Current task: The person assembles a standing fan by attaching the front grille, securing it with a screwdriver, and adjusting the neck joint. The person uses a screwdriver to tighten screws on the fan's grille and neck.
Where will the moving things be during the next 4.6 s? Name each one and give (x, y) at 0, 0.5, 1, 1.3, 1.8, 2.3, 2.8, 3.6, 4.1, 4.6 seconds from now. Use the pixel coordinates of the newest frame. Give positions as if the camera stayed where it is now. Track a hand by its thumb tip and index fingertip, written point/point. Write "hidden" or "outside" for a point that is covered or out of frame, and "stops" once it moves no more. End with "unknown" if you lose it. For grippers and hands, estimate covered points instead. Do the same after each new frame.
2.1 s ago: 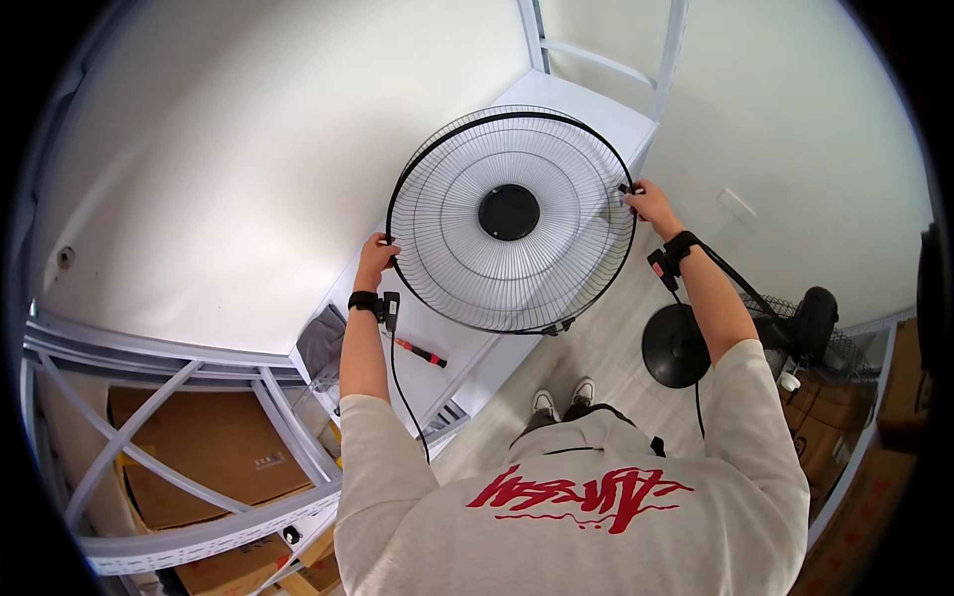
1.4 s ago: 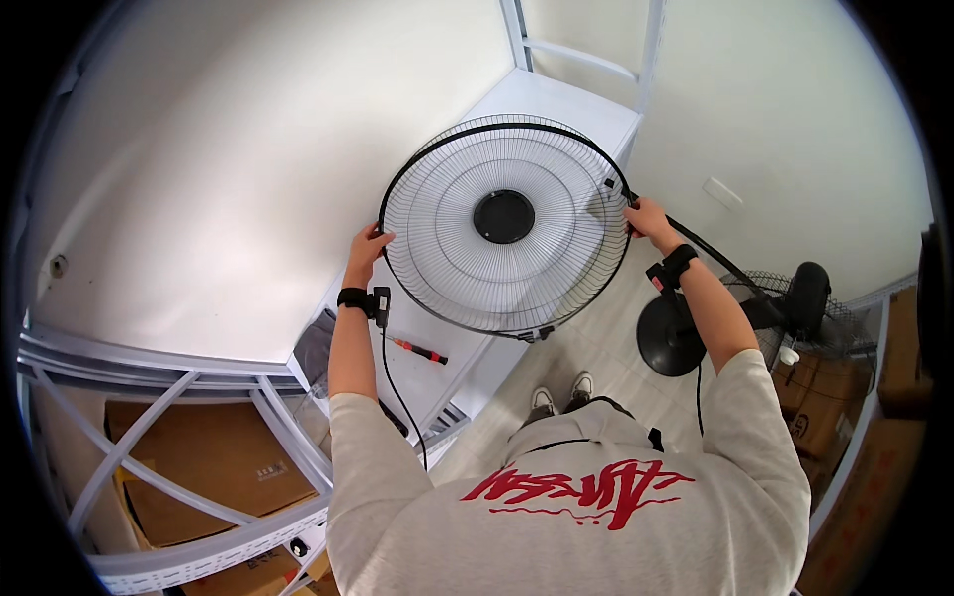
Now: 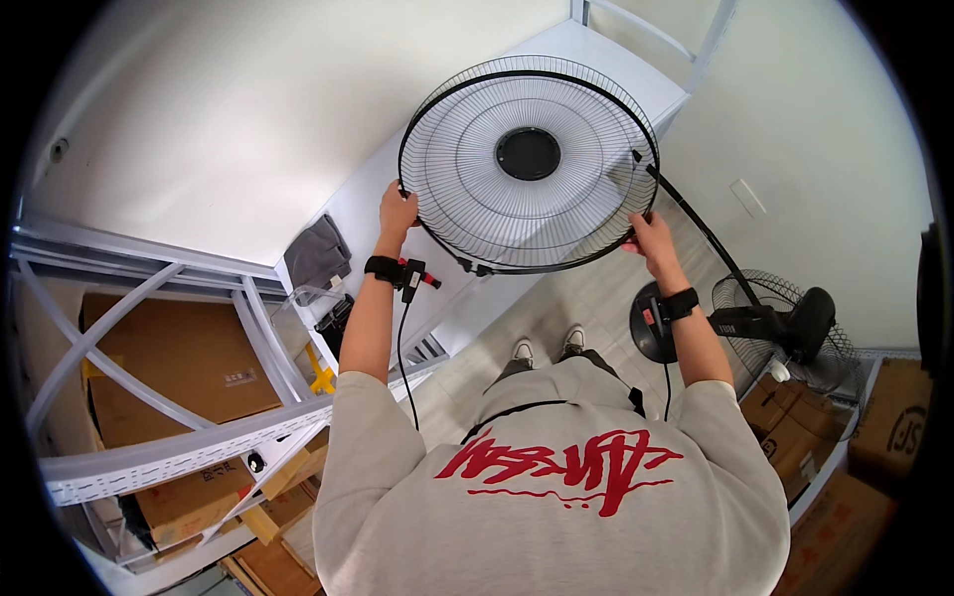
left hand: (413, 195)/(404, 184) (406, 193)/(399, 169) (405, 182)/(396, 153) (409, 177)/(406, 145) (408, 171)/(406, 138) (409, 164)/(410, 129) (419, 156)/(419, 126) (418, 156)/(414, 128) (411, 169)/(407, 164) (416, 158)/(411, 155)
right hand: (628, 211)/(630, 219) (654, 158)/(651, 174) (650, 143)/(651, 145) (654, 145)/(656, 147) (640, 116)/(643, 123) (634, 110)/(636, 116) (635, 109)/(641, 111) (624, 105)/(628, 99) (627, 101)/(632, 96) (639, 105)/(644, 105)

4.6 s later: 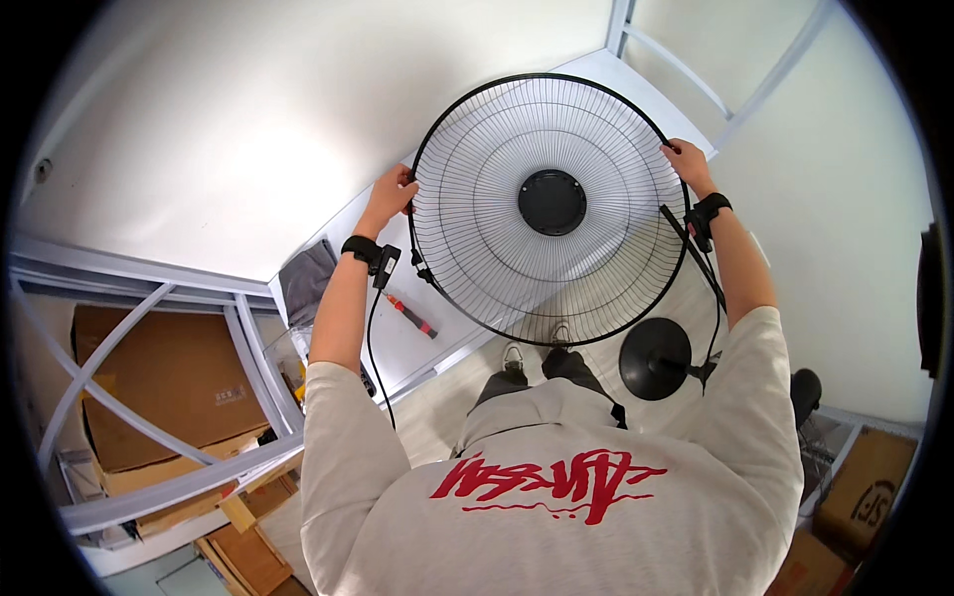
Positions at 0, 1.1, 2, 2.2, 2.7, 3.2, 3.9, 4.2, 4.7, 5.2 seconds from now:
round black wire front fan grille: (552, 203) (603, 274) (541, 356) (540, 373) (562, 387) (575, 377) (583, 370) (582, 378) (581, 374) (572, 371)
left hand: (417, 186)/(412, 180) (445, 194)/(429, 186) (389, 354)/(365, 346) (410, 371)/(386, 361) (463, 374)/(448, 363) (513, 344)/(510, 322) (531, 337)/(538, 319) (524, 332)/(531, 317) (537, 340)/(545, 325) (549, 354)/(560, 342)
right hand: (661, 146)/(665, 145) (752, 259)/(753, 259) (667, 314)/(673, 310) (677, 300)/(681, 290) (703, 306)/(709, 294) (719, 302)/(725, 293) (715, 296)/(721, 285) (706, 309)/(715, 301) (704, 298)/(711, 289) (693, 299)/(699, 293)

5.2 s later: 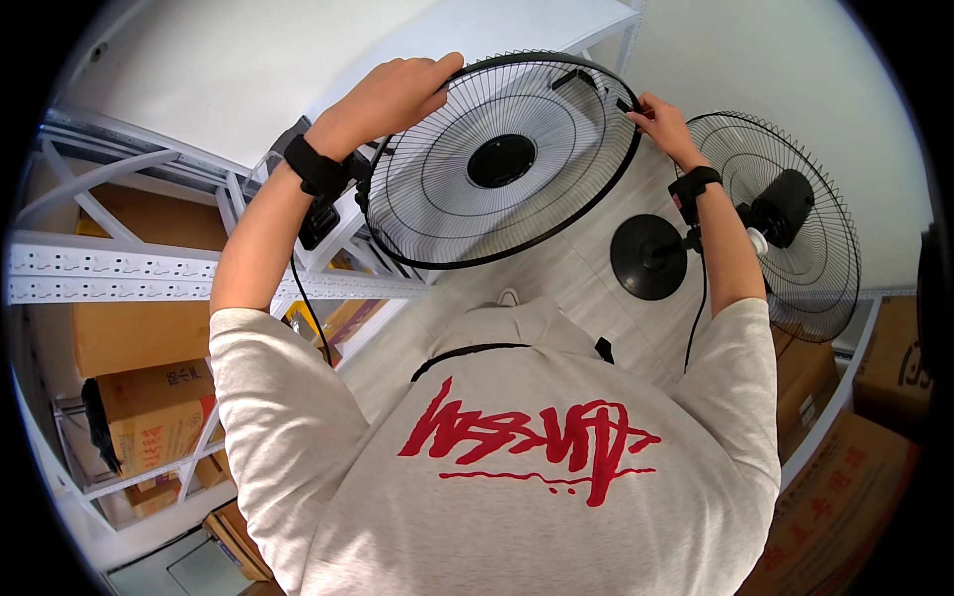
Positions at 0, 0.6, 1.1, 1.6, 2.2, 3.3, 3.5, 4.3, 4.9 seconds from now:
round black wire front fan grille: (502, 161) (508, 168) (506, 164) (532, 175) (592, 187) (690, 251) (737, 243) (803, 243) (802, 241)
left hand: (444, 89)/(448, 72) (450, 92)/(455, 75) (469, 81)/(470, 73) (520, 79)/(505, 85) (575, 81)/(558, 86) (650, 174)/(649, 158) (705, 163)/(698, 147) (774, 163)/(773, 154) (780, 169)/(778, 163)
right hand: (630, 112)/(638, 110) (632, 112)/(639, 112) (589, 145)/(601, 119) (514, 268)/(527, 248) (620, 236)/(620, 245) (745, 342)/(742, 356) (795, 335)/(791, 345) (844, 312)/(844, 312) (843, 319)/(844, 315)

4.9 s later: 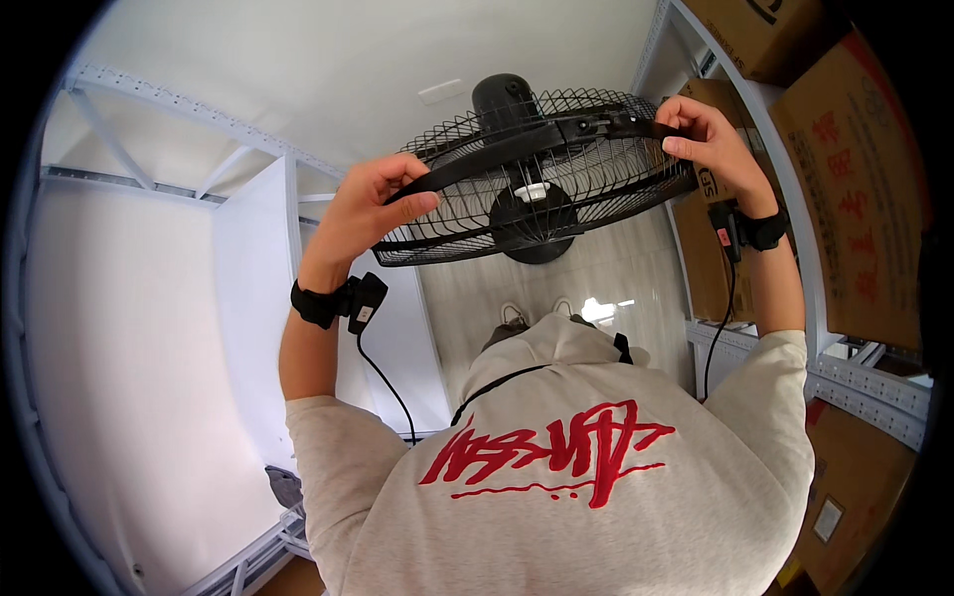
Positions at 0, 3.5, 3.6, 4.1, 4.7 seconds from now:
left hand: (434, 198)/(428, 193) (430, 207)/(426, 171) (427, 200)/(424, 167) (418, 181)/(417, 154) (416, 162)/(414, 142)

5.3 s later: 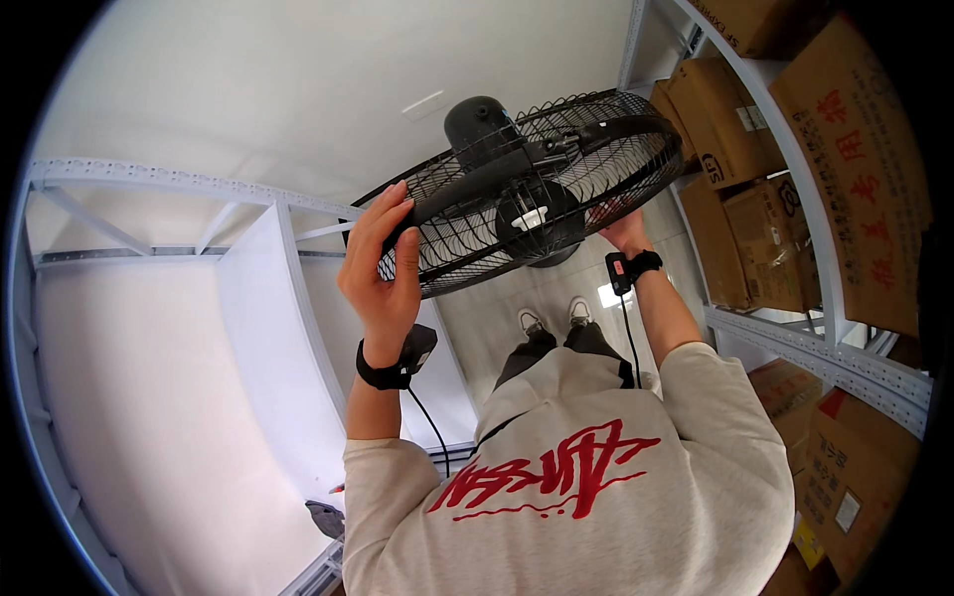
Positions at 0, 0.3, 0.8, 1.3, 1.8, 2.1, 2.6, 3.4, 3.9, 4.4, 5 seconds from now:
round black wire front fan grille: (529, 201) (531, 201) (532, 201) (533, 206) (528, 211) (527, 215) (534, 223) (552, 227) (544, 237) (547, 245) (539, 239)
left hand: (408, 226)/(406, 200) (419, 227)/(408, 210) (412, 230)/(406, 211) (416, 240)/(410, 225) (409, 248)/(403, 226) (403, 259)/(389, 227) (371, 282)/(380, 264) (419, 273)/(413, 263) (408, 272)/(405, 260) (409, 275)/(408, 263) (410, 280)/(408, 275)
right hand: (624, 189)/(601, 190) (626, 189)/(601, 189) (625, 184)/(599, 187) (623, 187)/(598, 188) (620, 192)/(598, 192) (624, 190)/(602, 188) (628, 192)/(609, 192) (628, 202)/(614, 200) (631, 219)/(618, 216) (640, 214)/(628, 211) (670, 184)/(659, 178)

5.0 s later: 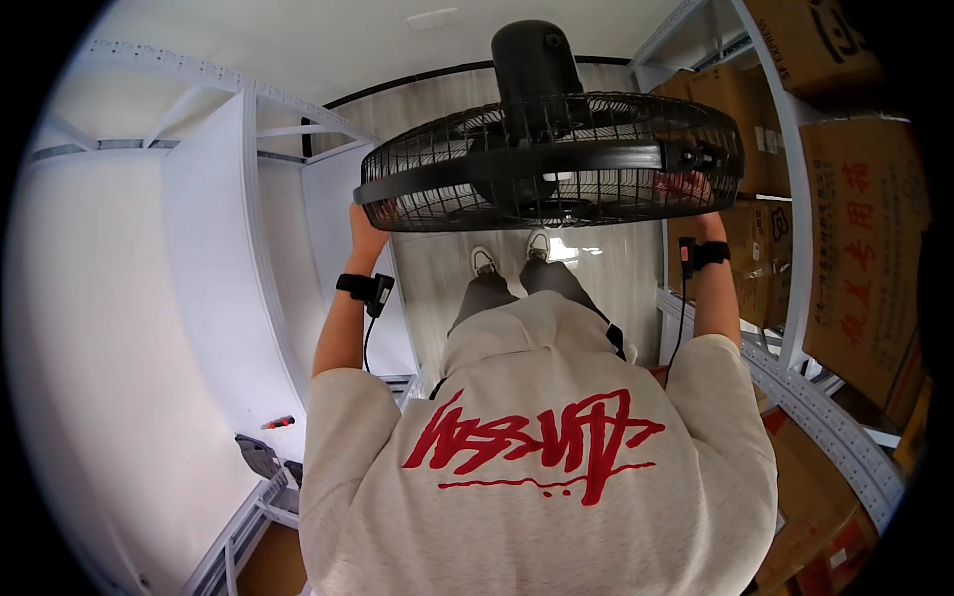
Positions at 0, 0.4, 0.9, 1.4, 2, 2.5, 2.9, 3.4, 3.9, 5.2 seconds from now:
left hand: (388, 195)/(387, 189) (394, 194)/(392, 190) (382, 188)/(391, 179) (377, 185)/(390, 176) (373, 190)/(391, 180) (373, 194)/(391, 186) (375, 194)/(391, 185) (372, 194)/(389, 182) (375, 199)/(392, 185) (371, 226)/(379, 203)
right hand: (690, 175)/(680, 165) (702, 159)/(693, 148) (710, 174)/(701, 162) (712, 175)/(703, 163) (712, 168)/(704, 156) (709, 158)/(701, 146) (707, 160)/(699, 149) (706, 166)/(698, 153) (704, 167)/(696, 154) (679, 164)/(672, 150)

